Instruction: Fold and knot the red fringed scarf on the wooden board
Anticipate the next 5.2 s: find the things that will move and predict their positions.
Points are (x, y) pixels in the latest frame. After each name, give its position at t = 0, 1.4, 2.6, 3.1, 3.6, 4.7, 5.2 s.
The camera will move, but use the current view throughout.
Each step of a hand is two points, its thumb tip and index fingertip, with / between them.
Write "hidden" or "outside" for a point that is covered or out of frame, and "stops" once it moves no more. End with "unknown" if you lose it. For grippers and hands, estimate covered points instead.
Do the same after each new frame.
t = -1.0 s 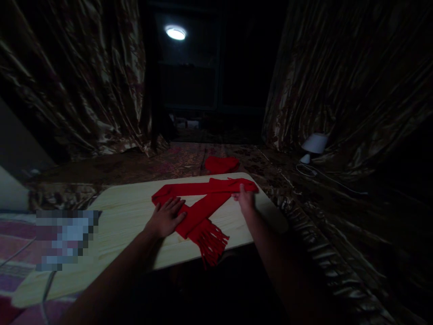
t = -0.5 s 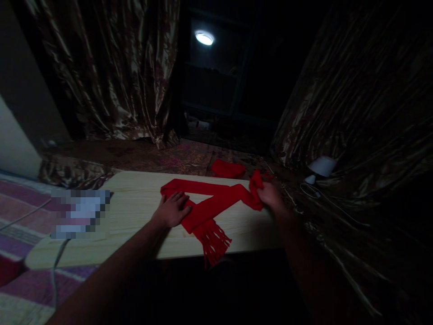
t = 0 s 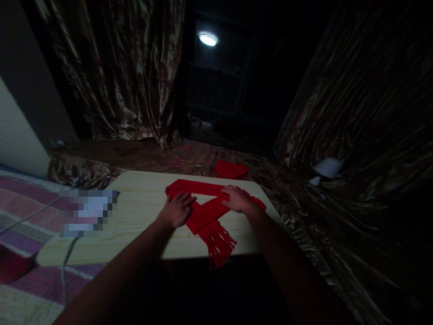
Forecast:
red fringed scarf: (208, 206) (212, 190) (214, 193) (216, 194) (217, 194) (209, 188) (212, 188)
left hand: (190, 207)/(195, 198) (190, 207)/(192, 195) (189, 203)/(184, 193) stops

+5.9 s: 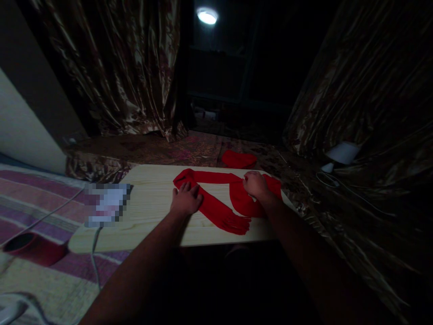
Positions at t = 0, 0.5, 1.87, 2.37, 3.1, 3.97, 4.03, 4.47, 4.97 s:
red fringed scarf: (222, 178) (211, 176) (230, 162) (226, 169) (214, 177) stops
right hand: (244, 181)/(243, 180) (227, 188)/(220, 183) (246, 171)/(242, 161) (240, 174)/(235, 165) (233, 180)/(230, 180) (213, 202)/(213, 201) (224, 191)/(223, 190) (237, 179)/(236, 176) unknown

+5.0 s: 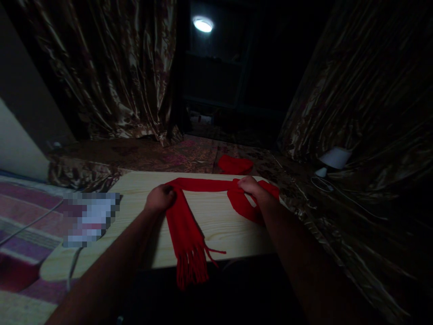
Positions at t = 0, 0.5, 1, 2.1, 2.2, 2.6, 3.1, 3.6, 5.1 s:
red fringed scarf: (212, 185) (212, 184) (213, 184) (214, 185) (214, 185) (215, 189) (212, 190) (210, 186) (211, 165)
left hand: (174, 191)/(173, 190) (173, 191)/(173, 189) (174, 191)/(174, 188) (174, 192)/(173, 188) (174, 192)/(173, 187) (172, 190)/(170, 183) (169, 189)/(162, 183) (171, 189)/(162, 173) (172, 164)/(173, 165)

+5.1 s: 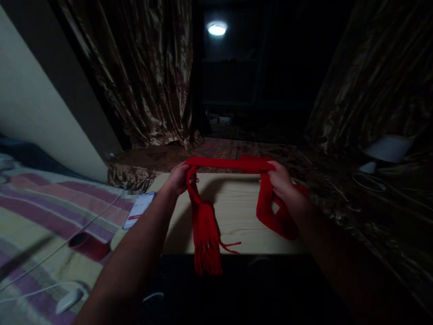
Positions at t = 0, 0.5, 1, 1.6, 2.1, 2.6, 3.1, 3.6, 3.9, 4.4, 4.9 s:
red fringed scarf: (230, 164) (222, 165) (233, 179) (231, 179) (232, 178) (240, 181) (241, 182) (242, 187) (233, 184) (219, 199) (215, 200)
right hand: (265, 172)/(261, 163) (253, 185)/(255, 180) (263, 181)/(267, 182) (248, 190)/(249, 177) (249, 194)/(250, 180) (259, 213)/(262, 201) (259, 216)/(259, 213) (238, 208)/(239, 208) (217, 194)/(217, 196) (239, 204)/(235, 203) (261, 207)/(270, 194)

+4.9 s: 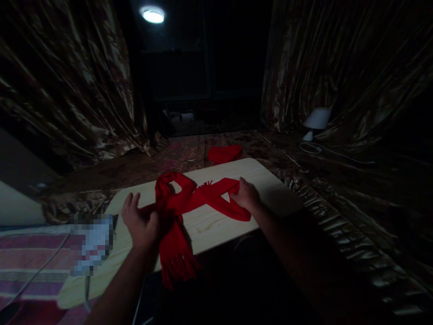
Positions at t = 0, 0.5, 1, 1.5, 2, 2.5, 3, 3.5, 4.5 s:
red fringed scarf: (186, 200) (186, 195) (193, 195) (188, 182) (177, 201) (164, 202) (167, 202) (166, 203) (176, 180)
left hand: (157, 211)/(142, 194) (192, 213)/(188, 198) (189, 199)/(187, 191) (169, 182)/(166, 179) unknown
right hand: (233, 193)/(238, 178) (229, 195)/(226, 189) (229, 195)/(226, 185) (232, 196)/(228, 191) (230, 195)/(226, 193) (230, 196)/(230, 192) (230, 197)/(231, 194) (232, 197)/(232, 194) (233, 181)/(233, 178)

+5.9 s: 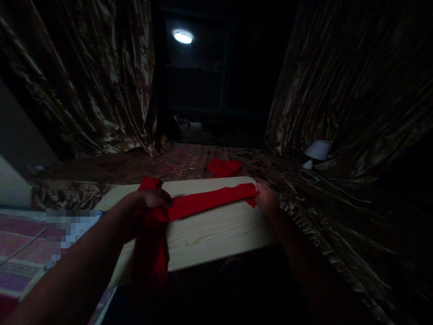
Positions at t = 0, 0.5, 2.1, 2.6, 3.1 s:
red fringed scarf: (176, 208) (180, 217) (191, 192) (185, 195) (198, 185)
left hand: (169, 211)/(164, 208) (172, 218)/(169, 215) (192, 188)/(184, 185) (181, 201)/(174, 201) unknown
right hand: (260, 194)/(255, 192) (241, 205)/(236, 199) unknown

